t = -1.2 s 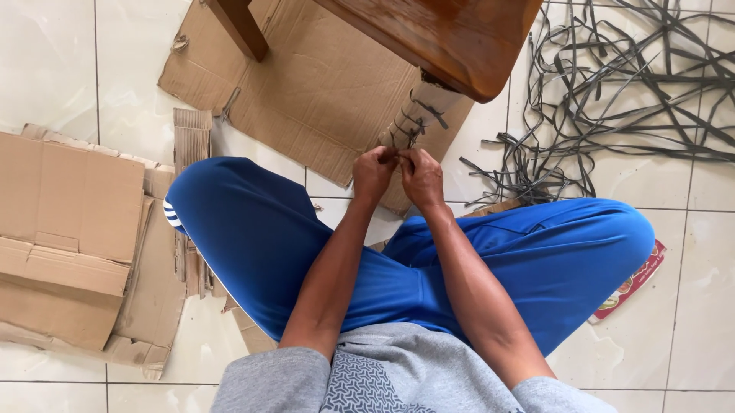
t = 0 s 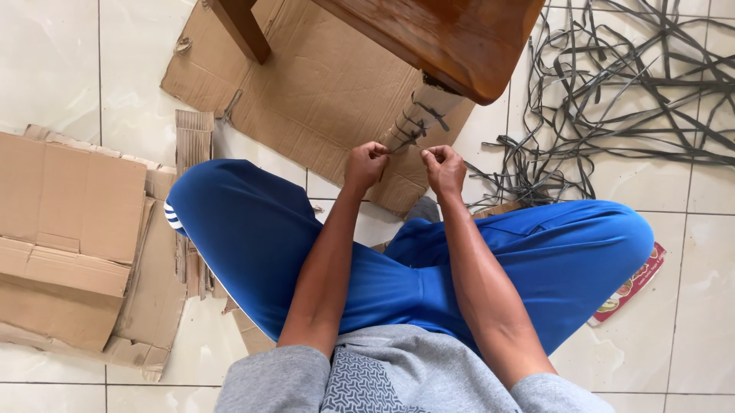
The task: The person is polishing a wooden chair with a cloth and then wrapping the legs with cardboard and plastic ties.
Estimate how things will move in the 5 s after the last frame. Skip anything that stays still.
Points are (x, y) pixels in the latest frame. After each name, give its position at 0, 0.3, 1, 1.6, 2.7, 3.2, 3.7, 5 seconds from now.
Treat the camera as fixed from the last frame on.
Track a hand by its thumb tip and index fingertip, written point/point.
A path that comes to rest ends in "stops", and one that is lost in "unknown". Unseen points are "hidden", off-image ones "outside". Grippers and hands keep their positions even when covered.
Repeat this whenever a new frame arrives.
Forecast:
short black plastic tie: (405, 142) (404, 164) (404, 163) (402, 154) (401, 147) (403, 150) (403, 151) (409, 141)
left hand: (387, 161)/(387, 155) (408, 170)/(404, 161) (406, 171)/(404, 163) (400, 161)/(397, 157) (403, 149)/(403, 151) (404, 158)/(403, 148) (401, 156)/(400, 152) (400, 153)/(400, 149)
right hand: (423, 154)/(427, 154) (402, 165)/(404, 169) (408, 157)/(407, 157) (403, 158)/(401, 154) (408, 151)/(405, 148) (406, 157)/(404, 151) (405, 158)/(406, 151) (421, 139)/(427, 134)

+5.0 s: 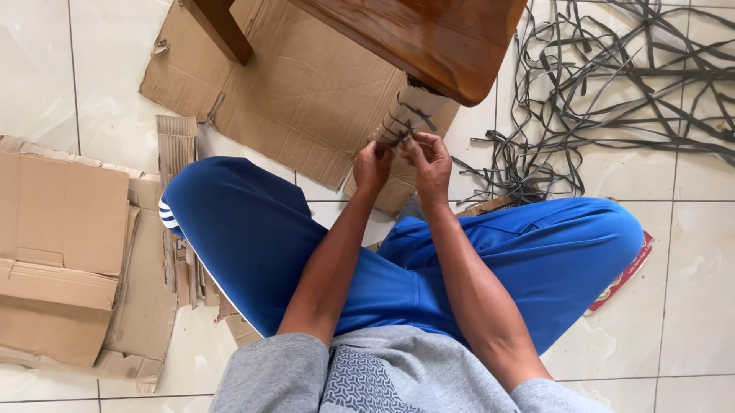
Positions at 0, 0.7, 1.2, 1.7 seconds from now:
short black plastic tie: (469, 169) (469, 169) (473, 161) (445, 155)
left hand: (390, 152)/(390, 148) (407, 174)/(404, 171) (409, 183)/(409, 180) (430, 182)/(426, 161)
right hand: (409, 140)/(416, 134) (497, 112)/(496, 109) (488, 171)/(488, 164) (439, 158)/(442, 156)

